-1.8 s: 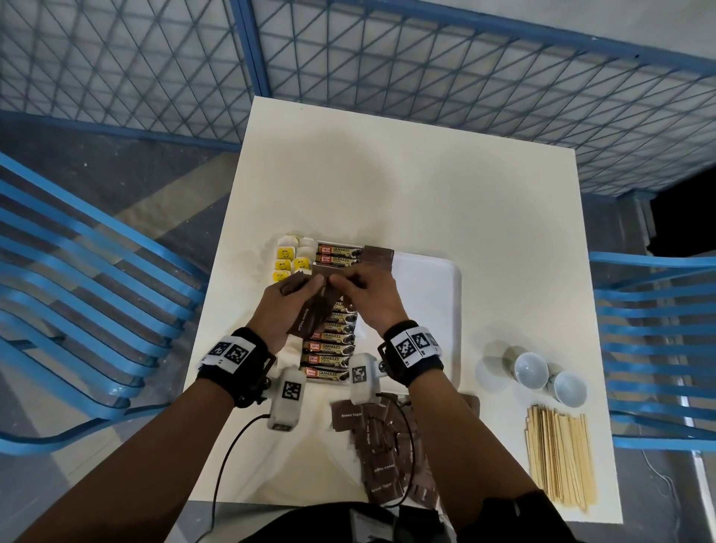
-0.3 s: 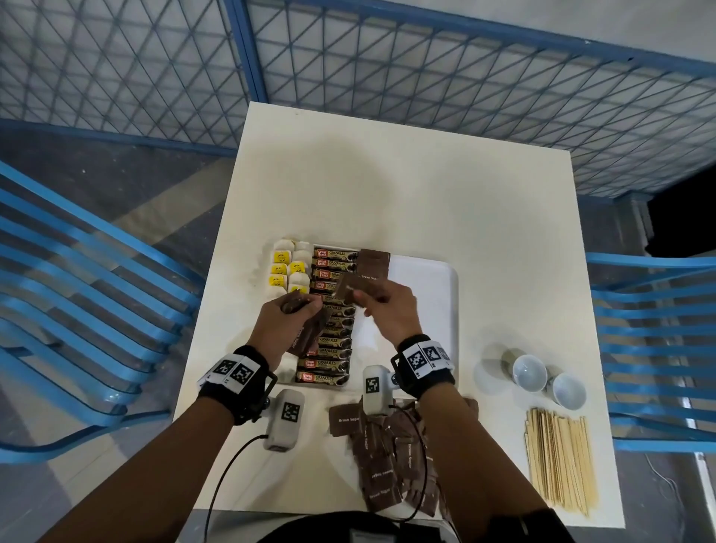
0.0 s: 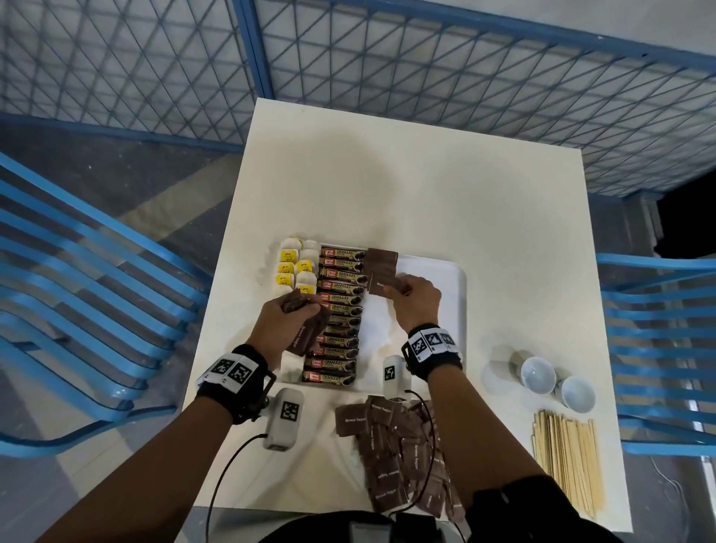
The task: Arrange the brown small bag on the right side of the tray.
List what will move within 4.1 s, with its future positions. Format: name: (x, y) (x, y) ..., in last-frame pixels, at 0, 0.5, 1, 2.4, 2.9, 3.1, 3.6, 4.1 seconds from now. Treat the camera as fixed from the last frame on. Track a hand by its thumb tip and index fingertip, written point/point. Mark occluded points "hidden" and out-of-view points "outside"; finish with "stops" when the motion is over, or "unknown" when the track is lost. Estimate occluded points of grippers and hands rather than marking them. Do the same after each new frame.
brown sugar sachet: hidden hidden hidden (333, 296) (333, 306) (339, 307) (340, 301) (379, 295)
left hand: (318, 308)/(320, 304) (313, 306)/(319, 303) (313, 314)/(320, 304) (330, 313)/(327, 300) (325, 298)/(323, 300) (324, 301)/(323, 299) (322, 312)/(322, 299) (307, 324)/(317, 305)
right hand: (387, 286)/(391, 286) (388, 290)/(393, 281) (383, 289)/(390, 281) (344, 297)/(345, 300) (339, 301)/(339, 300) (351, 291)/(347, 293) (346, 303)/(352, 297) (379, 300)/(388, 296)

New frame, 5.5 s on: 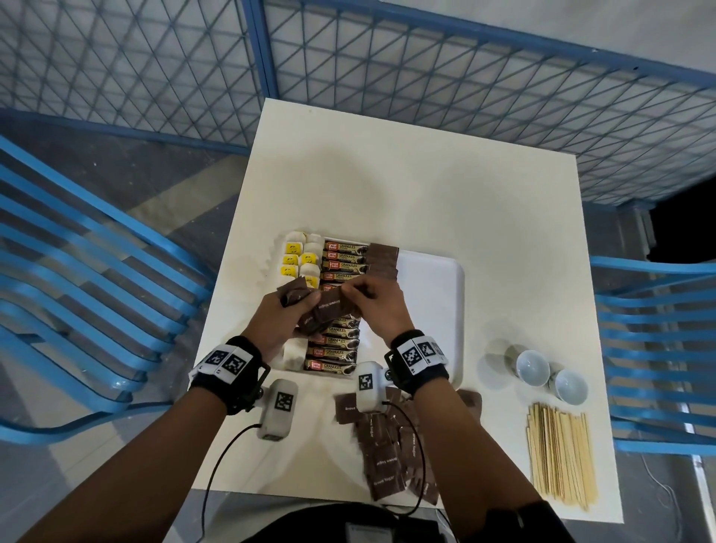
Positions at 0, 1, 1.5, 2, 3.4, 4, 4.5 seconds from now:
brown sugar sachet: (330, 303) (332, 306) (333, 298) (379, 293) hidden hidden hidden
left hand: (321, 297)/(319, 295) (323, 291)/(322, 294) (321, 307)/(316, 291) (310, 313)/(315, 301) (324, 306)/(321, 297) (325, 296)/(321, 298) (319, 314)/(319, 303)
right hand: (346, 287)/(344, 287) (339, 293)/(338, 291) (345, 292)/(349, 290) (384, 293)/(387, 293) (337, 295)/(339, 295) (331, 303)/(336, 303) (356, 289)/(353, 292)

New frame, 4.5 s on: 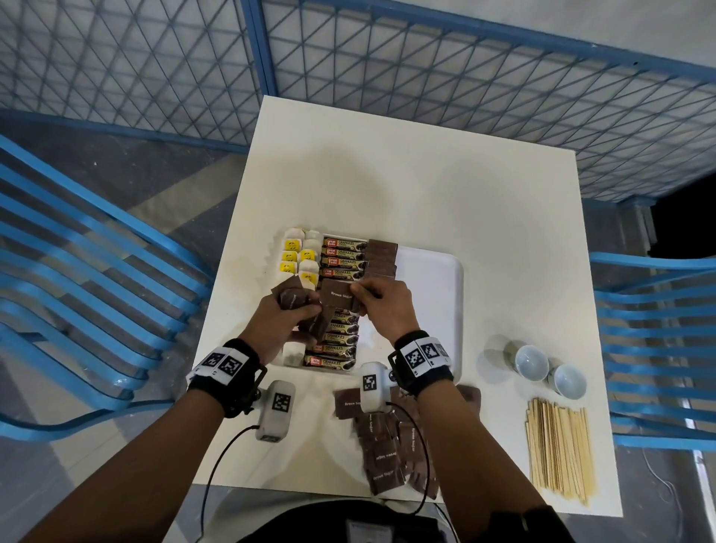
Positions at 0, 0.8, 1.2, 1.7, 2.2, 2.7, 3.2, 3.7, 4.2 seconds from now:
bunch of brown sachets: (300, 305) (301, 307) (300, 307) (303, 305) (297, 298) (294, 294) (294, 290) (297, 297) (297, 302)
brown sugar sachet: (338, 296) (377, 291) (375, 293) (376, 293) hidden hidden hidden hidden hidden
brown sugar sachet: hidden hidden hidden hidden (318, 313) (323, 302) (328, 304) (344, 299) (375, 300)
left hand: (318, 309)/(318, 299) (310, 315)/(312, 302) (308, 315)/(309, 304) (314, 311)/(310, 296) (320, 307)/(317, 294) (310, 299)/(312, 289) (318, 292)/(314, 294) (317, 304)/(318, 304) (309, 301)/(318, 301)
right hand: (355, 284)/(352, 288) (383, 294)/(387, 295) (381, 296)/(388, 294) (386, 291)/(397, 287) (326, 307)/(335, 304) (328, 305)/(334, 301) (343, 293)/(341, 293) (350, 304)/(355, 302) (377, 306)/(388, 302)

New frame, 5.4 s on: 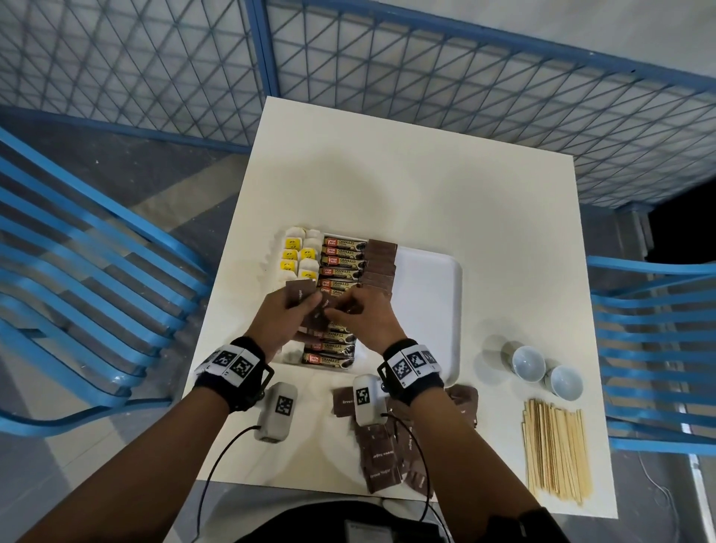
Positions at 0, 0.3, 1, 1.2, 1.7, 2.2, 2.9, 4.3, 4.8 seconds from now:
brown sugar sachet: (319, 313) (317, 317) (329, 309) (333, 303) (367, 296) (375, 305) hidden hidden hidden
brown sugar sachet: hidden hidden hidden hidden (300, 296) (306, 299) (320, 307) (380, 317) (374, 317)
left hand: (320, 296)/(321, 292) (318, 296)/(324, 292) (317, 301)/(320, 299) (325, 309)/(325, 304) (310, 303)/(314, 302) (306, 308)/(316, 303) (329, 318)/(322, 309) (321, 312)/(325, 312) (312, 321)/(320, 319)
right hand: (328, 310)/(335, 307) (324, 306)/(330, 301) (341, 291)/(338, 293) (343, 288)/(343, 290) (374, 299)/(379, 297) (377, 308)/(388, 308) (331, 304)/(335, 299) (385, 318)/(392, 320) (376, 318)/(387, 318)

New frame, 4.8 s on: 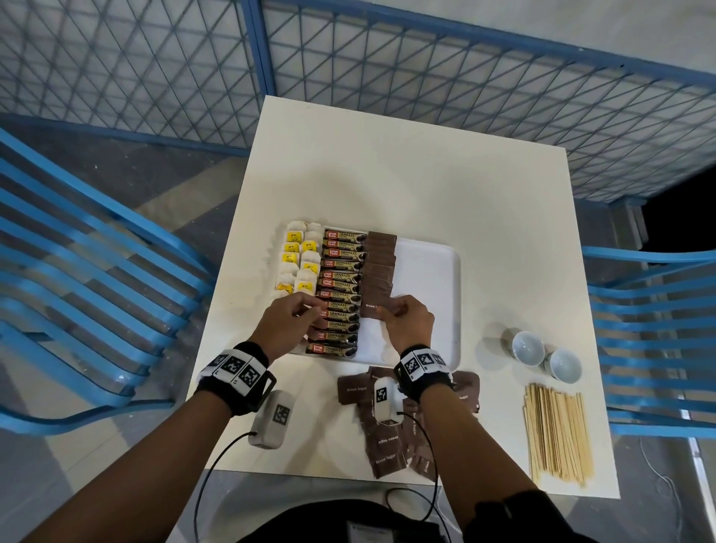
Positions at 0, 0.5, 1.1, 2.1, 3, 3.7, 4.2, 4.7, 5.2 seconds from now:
bunch of brown sachets: hidden hidden hidden (398, 405) (397, 401) (373, 344) (334, 318) (346, 320) (353, 337)
brown sugar sachet: hidden hidden hidden hidden hidden hidden hidden (364, 319) (383, 325)
left hand: (316, 309)/(323, 308) (316, 310)/(324, 309) (359, 389)/(361, 380) (369, 418)/(395, 376) (371, 402)/(369, 386) (376, 326)/(398, 328) (351, 314)/(349, 308) (360, 300)/(361, 302) (377, 319)/(373, 316)
right hand: (378, 307)/(389, 307) (374, 305)/(391, 305) (402, 371)/(398, 369) (405, 427)/(415, 385) (406, 409)/(415, 391) (378, 350)/(393, 340) (352, 320)/(368, 316) (371, 309)/(373, 307) (393, 313)/(393, 308)

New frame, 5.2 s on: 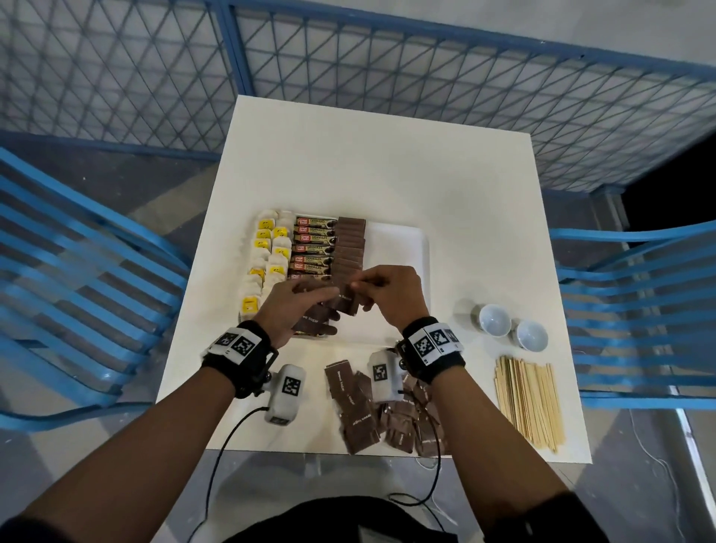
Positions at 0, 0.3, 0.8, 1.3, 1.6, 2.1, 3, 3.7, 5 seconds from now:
bunch of brown sachets: (317, 309) (316, 313) (291, 317) (268, 317) (272, 315) (282, 307) (305, 305) (315, 313) (289, 316)
brown sugar sachet: hidden hidden hidden hidden hidden hidden (323, 287) (329, 282) (345, 299)
left hand: (338, 290)/(337, 289) (335, 301)/(328, 296) (306, 306)/(303, 303) (284, 303)/(283, 303) (281, 317)/(290, 301) (292, 299)/(296, 294) (311, 281)/(313, 280) (319, 289)/(319, 289) (291, 296)/(288, 299)
right hand: (355, 285)/(355, 280) (354, 282)/(358, 283) (351, 299)/(359, 297) (343, 296)/(359, 293) (340, 293)/(360, 291) (325, 290)/(331, 290) (333, 284)/(330, 281) (334, 290)/(340, 290) (350, 301)/(361, 301)

